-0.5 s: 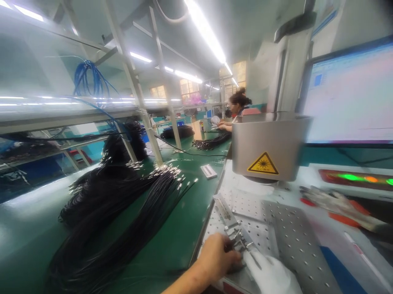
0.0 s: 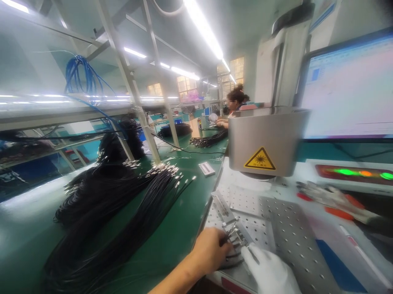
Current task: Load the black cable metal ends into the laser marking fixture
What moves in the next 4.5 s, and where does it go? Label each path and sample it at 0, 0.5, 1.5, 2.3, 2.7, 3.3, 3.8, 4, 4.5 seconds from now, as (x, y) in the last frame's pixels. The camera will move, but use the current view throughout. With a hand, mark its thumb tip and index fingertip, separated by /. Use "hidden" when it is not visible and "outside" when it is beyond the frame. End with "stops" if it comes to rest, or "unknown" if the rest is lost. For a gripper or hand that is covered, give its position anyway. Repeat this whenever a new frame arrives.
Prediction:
left hand: (229, 248)/(220, 252) (232, 253)/(222, 251) (227, 242)/(227, 243) (227, 246)/(226, 243) (221, 236)/(221, 236) (225, 240)/(229, 242) (225, 240)/(224, 238) (224, 239)/(221, 230) (222, 233)/(226, 240)
right hand: (266, 265)/(243, 250) (263, 264)/(240, 246) (251, 259)/(239, 246) (260, 265)/(237, 243) (259, 255)/(236, 242) (260, 258)/(235, 242) (255, 257)/(233, 237) stops

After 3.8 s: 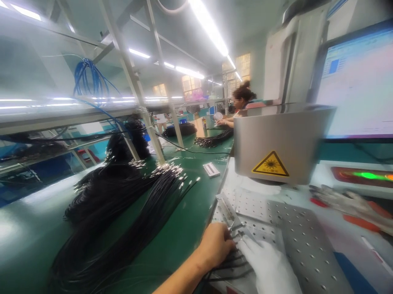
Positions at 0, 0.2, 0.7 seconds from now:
left hand: (231, 247)/(229, 245) (229, 246)/(226, 236) (227, 240)/(231, 246)

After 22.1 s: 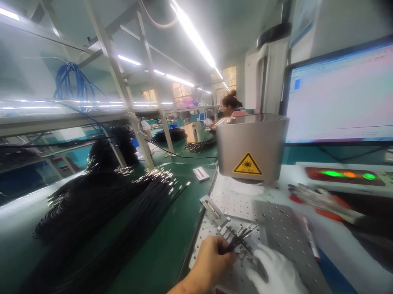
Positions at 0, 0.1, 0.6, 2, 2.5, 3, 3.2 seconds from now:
bunch of black cables with metal ends: (231, 239) (233, 240) (240, 244) (224, 241) (225, 241) (230, 247) (231, 249)
right hand: (256, 264)/(254, 253) (256, 265)/(254, 257) (255, 266)/(252, 259) (252, 246)/(251, 249) (252, 247)/(252, 250) (264, 264)/(245, 251) (262, 260)/(243, 249)

